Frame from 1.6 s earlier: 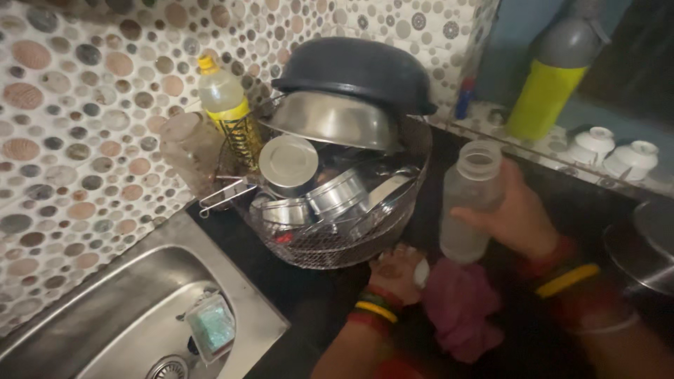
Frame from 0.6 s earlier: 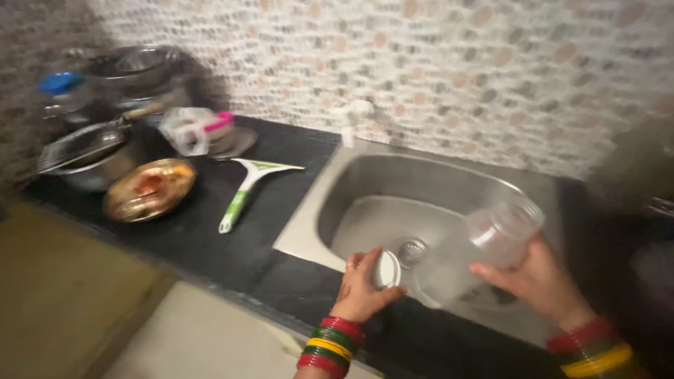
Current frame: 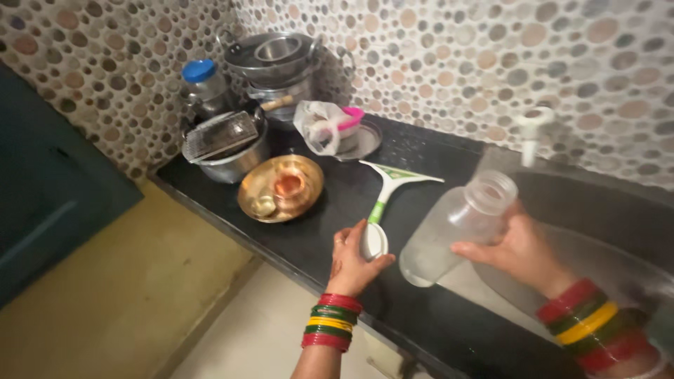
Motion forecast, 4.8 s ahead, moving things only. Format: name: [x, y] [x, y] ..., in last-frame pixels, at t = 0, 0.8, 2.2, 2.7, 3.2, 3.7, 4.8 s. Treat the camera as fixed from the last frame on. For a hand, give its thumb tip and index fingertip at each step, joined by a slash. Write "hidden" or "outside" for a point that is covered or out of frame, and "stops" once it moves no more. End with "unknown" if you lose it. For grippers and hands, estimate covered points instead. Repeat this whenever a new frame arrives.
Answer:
clear plastic bottle: [456, 230] [333, 154] hidden hidden hidden hidden hidden
white bottle cap: [373, 241] [248, 162] hidden hidden hidden hidden hidden
green and white squeegee: [385, 194] [385, 194] outside outside hidden hidden hidden
left hand: [391, 259]/[362, 221] [322, 167]/[322, 152] outside outside outside unknown
right hand: [459, 250]/[475, 190] [331, 166]/[351, 127] outside unknown

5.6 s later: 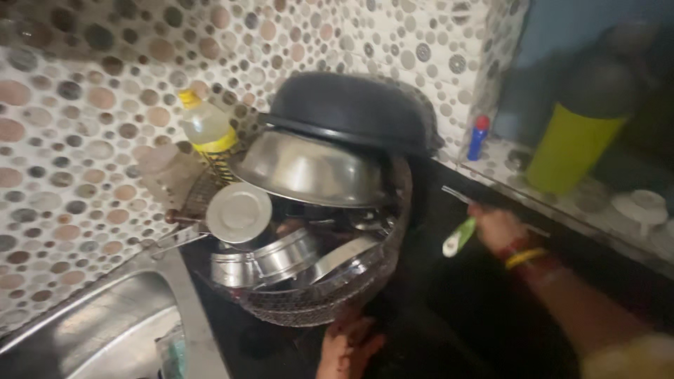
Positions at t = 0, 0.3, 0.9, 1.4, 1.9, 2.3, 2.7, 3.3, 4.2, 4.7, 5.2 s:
green and white squeegee: [476, 219] [442, 300] [485, 314] [541, 324] [359, 318] [465, 335] outside [365, 311] [317, 316] [156, 335] [256, 309]
wire dish basket full of utensils: [297, 244] [302, 246] [296, 235] [261, 267] stops
left hand: [335, 335]/[347, 309] [313, 330]/[319, 308] [342, 314]/[353, 299] [318, 309]/[343, 291] [253, 372]/[290, 352] [295, 368]/[323, 354] outside/[320, 363] outside/[250, 372] outside/[226, 372] outside outside
right hand: [473, 217]/[470, 213] [446, 300]/[433, 284] [487, 320]/[487, 306] [539, 330]/[550, 328] [370, 322]/[369, 308] [468, 346]/[481, 335] outside [354, 318]/[377, 310] [313, 325]/[319, 324] [144, 334]/[149, 329] [263, 303]/[262, 301]

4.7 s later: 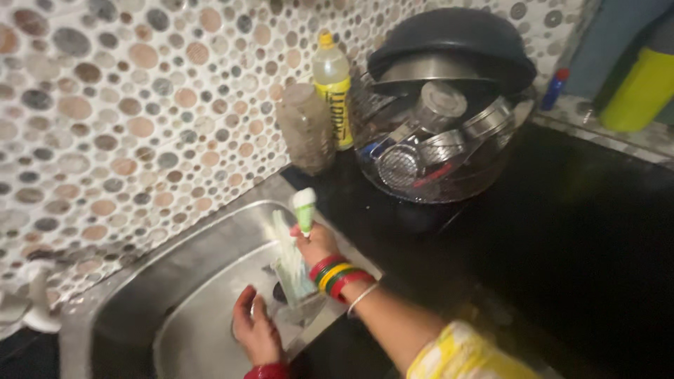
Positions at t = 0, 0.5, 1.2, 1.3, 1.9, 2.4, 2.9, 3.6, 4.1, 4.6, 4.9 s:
green and white squeegee: [302, 236] [371, 215] [280, 225] [301, 201] [261, 225] [363, 212] [477, 236] [315, 267] [310, 362] [268, 284] [285, 325]
left hand: [261, 300]/[254, 291] [339, 288]/[334, 279] [307, 312]/[305, 304] [301, 312]/[298, 303] [299, 313]/[296, 305] [332, 291]/[330, 284] [367, 276]/[365, 269] outside/[286, 361] outside outside outside
right hand: [294, 234]/[294, 233] [378, 208]/[374, 208] [289, 226]/[287, 226] [310, 203]/[307, 203] [263, 230]/[260, 225] [357, 213]/[353, 203] [480, 232]/[476, 231] [300, 285]/[306, 287] outside/[315, 375] [259, 300]/[263, 295] [275, 342]/[280, 333]

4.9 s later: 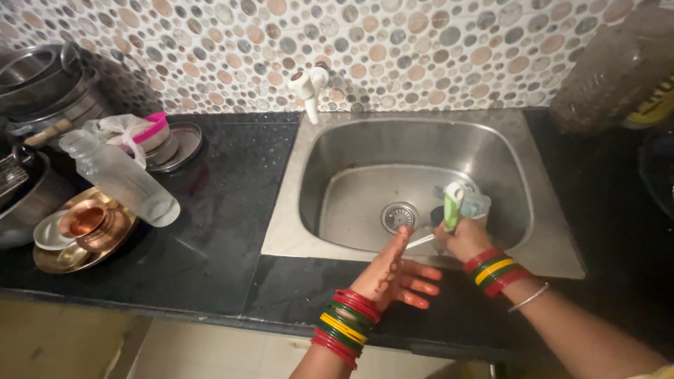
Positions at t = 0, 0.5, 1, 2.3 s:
green and white squeegee: [450, 225] [424, 198] [583, 191] hidden
left hand: [396, 228]/[416, 231] [443, 246]/[443, 227] [556, 282]/[545, 260] outside
right hand: [435, 230]/[441, 228] [457, 216]/[459, 202] [588, 230]/[594, 227] outside

